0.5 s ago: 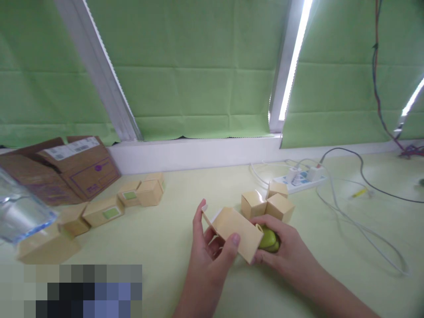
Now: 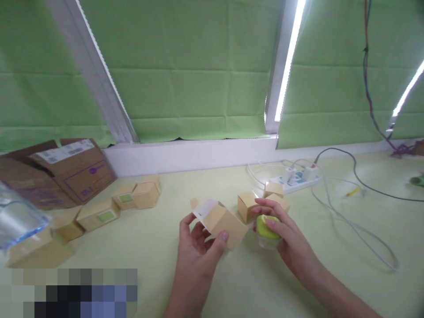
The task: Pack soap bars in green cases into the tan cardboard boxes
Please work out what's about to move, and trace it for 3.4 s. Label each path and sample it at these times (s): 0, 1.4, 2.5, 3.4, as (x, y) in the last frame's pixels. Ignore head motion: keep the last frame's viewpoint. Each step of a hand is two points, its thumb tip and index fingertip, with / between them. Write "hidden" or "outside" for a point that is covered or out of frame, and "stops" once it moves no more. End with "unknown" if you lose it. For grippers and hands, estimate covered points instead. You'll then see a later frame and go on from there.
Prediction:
small tan cardboard box: (224, 226) hidden (245, 245) (243, 254)
green soap case with loop: (268, 231) (266, 247) (246, 245) hidden
right hand: (265, 217)/(257, 204) (280, 252)/(261, 223) (260, 228)/(253, 217) (246, 248)/(242, 230)

